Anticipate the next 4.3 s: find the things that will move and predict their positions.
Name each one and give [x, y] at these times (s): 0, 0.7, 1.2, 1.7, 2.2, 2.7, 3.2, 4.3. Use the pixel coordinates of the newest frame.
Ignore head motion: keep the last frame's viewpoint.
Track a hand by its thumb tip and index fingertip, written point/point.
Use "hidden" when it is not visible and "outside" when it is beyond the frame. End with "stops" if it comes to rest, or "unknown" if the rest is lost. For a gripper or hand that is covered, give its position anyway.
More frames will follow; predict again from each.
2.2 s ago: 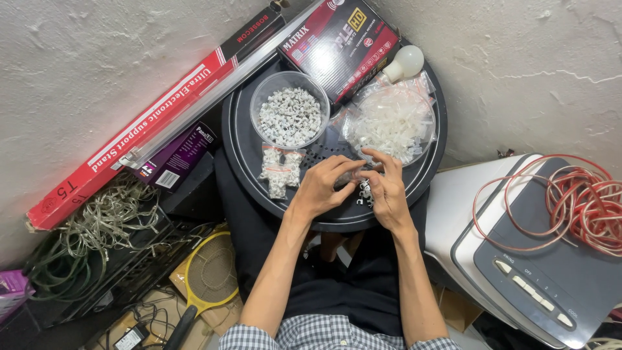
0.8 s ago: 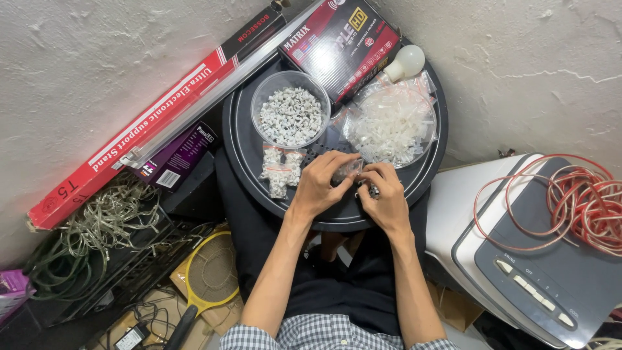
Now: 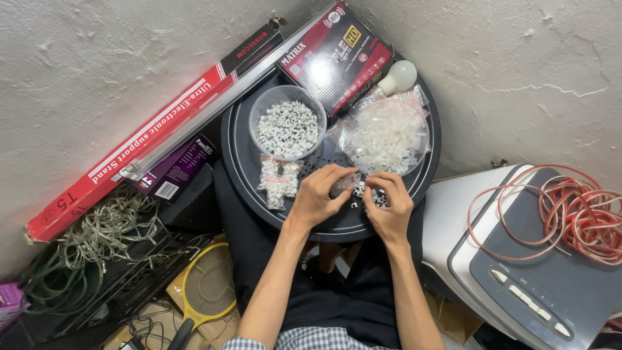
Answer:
left hand: [353, 186]/[356, 173] [353, 189]/[357, 174] [353, 193]/[358, 177] [359, 197]/[358, 178] [358, 194]/[359, 177] [352, 182]/[350, 167] [361, 195]/[361, 174] [352, 177]/[349, 159]
right hand: [368, 182]/[365, 179] [374, 176]/[378, 174] [372, 175]/[375, 174] [368, 180]/[372, 178] [362, 182]/[367, 181] [381, 177]/[385, 175] [367, 182]/[373, 180] [402, 179]/[389, 165]

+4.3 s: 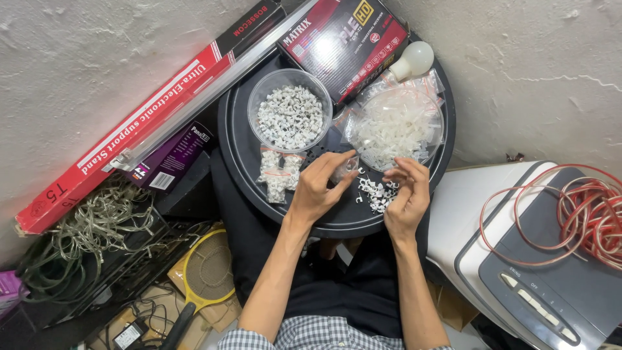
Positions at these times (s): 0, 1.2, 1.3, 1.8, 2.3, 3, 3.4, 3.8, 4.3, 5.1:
small clear zip bag of cable clips: [344, 169] [346, 173] [347, 173] [349, 177] [354, 184] [354, 184] [345, 172] [353, 185] stops
left hand: [358, 172]/[355, 152] [360, 173]/[357, 157] [361, 173]/[359, 157] [361, 178]/[362, 163] [364, 190]/[366, 168] [364, 191]/[366, 171] [358, 178]/[357, 160] [365, 193]/[366, 174] stops
right hand: [412, 175]/[399, 160] [360, 176]/[359, 170] [362, 175]/[361, 167] [372, 172]/[376, 164] [377, 173]/[383, 166] [368, 179]/[369, 176] [382, 174]/[386, 171] [373, 177]/[376, 176] [367, 181]/[374, 170] [372, 183]/[364, 175]

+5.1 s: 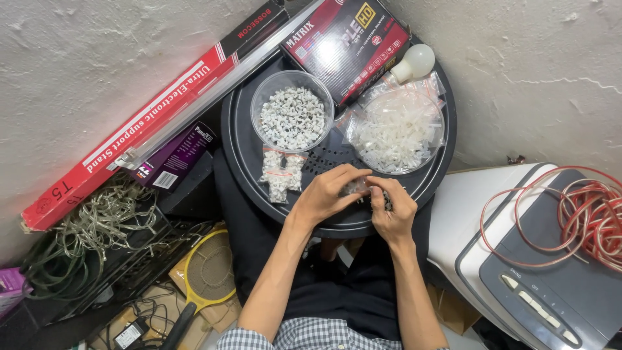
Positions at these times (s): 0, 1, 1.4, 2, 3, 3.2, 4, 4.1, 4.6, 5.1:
small clear zip bag of cable clips: [356, 186] [354, 182] [354, 182] [355, 182] [355, 184] [353, 186] [338, 169] [337, 168] [340, 169] [342, 172]
left hand: [364, 194]/[370, 172] [366, 188]/[368, 168] [364, 188]/[368, 170] [364, 189]/[368, 169] [364, 191]/[367, 170] [365, 189]/[366, 173] [353, 169]/[346, 152] [353, 169]/[345, 152] [355, 170]/[348, 153] [358, 173]/[351, 155]
right hand: [374, 184]/[366, 177] [371, 180]/[372, 177] [371, 183]/[370, 180] [369, 184]/[368, 180] [373, 181]/[371, 180] [368, 184]/[367, 183] [366, 193]/[369, 199] [369, 195]/[372, 202] [354, 197]/[362, 199] [358, 193]/[361, 197]

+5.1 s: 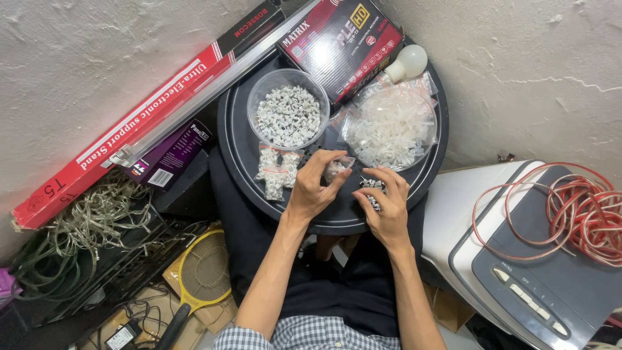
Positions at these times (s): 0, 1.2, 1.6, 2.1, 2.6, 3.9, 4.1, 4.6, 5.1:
small clear zip bag of cable clips: [338, 168] [345, 176] [347, 177] stops
left hand: [354, 169]/[347, 152] [357, 179]/[356, 164] [357, 182]/[357, 167] [358, 181]/[359, 167] [359, 182]/[361, 164] [359, 186]/[362, 165] [359, 186]/[362, 167] stops
right hand: [353, 190]/[357, 194] [378, 165]/[381, 161] [374, 170]/[375, 167] [368, 173]/[368, 168] [365, 174]/[366, 171] stops

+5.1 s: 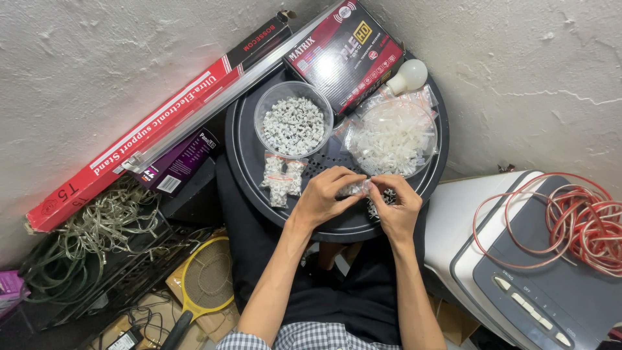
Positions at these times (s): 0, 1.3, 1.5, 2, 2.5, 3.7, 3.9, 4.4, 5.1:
small clear zip bag of cable clips: [355, 188] [352, 185] [352, 185] [353, 185] [353, 186] [350, 179] [352, 182] [338, 170] [339, 170]
left hand: [362, 194]/[364, 179] [361, 187]/[363, 174] [361, 186]/[364, 173] [361, 184]/[363, 172] [360, 186]/[364, 174] [364, 182]/[361, 165] [364, 185]/[363, 169] [350, 171]/[349, 155] [353, 182]/[343, 146]
right hand: [367, 182]/[370, 178] [375, 191]/[369, 173] [371, 194]/[367, 173] [367, 204]/[368, 174] [364, 203]/[364, 177] [373, 192]/[370, 185] [383, 185]/[383, 182] [382, 178]/[375, 173] [388, 166]/[389, 161]

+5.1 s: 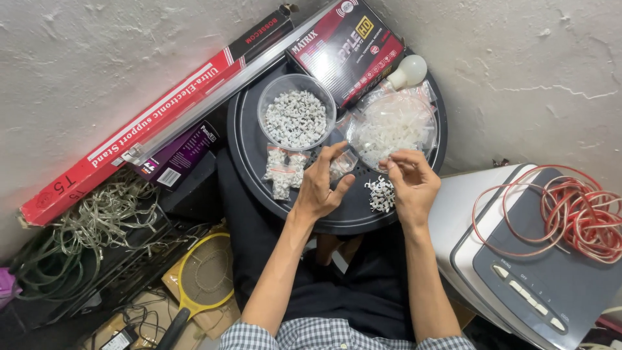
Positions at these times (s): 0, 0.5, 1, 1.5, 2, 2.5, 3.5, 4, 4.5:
small clear zip bag of cable clips: [342, 164] [351, 167] [350, 168] [352, 169] [351, 174] [349, 174] [354, 169] stops
small white cable clip: [383, 163] [376, 149] [366, 160] hidden hidden hidden hidden hidden hidden
left hand: [356, 175]/[346, 141] [361, 174]/[359, 148] [364, 175]/[360, 148] [363, 175]/[358, 156] [363, 177]/[360, 163] [363, 175]/[361, 164] [369, 171]/[364, 160] [372, 177]/[371, 162] [365, 180]/[366, 164]
right hand: [389, 161]/[390, 155] [379, 151]/[381, 147] [364, 164]/[372, 156] [379, 166]/[366, 161] [371, 171]/[360, 159] [365, 174]/[361, 160] [368, 189]/[379, 180] [380, 173]/[377, 172] [371, 170]/[375, 168]

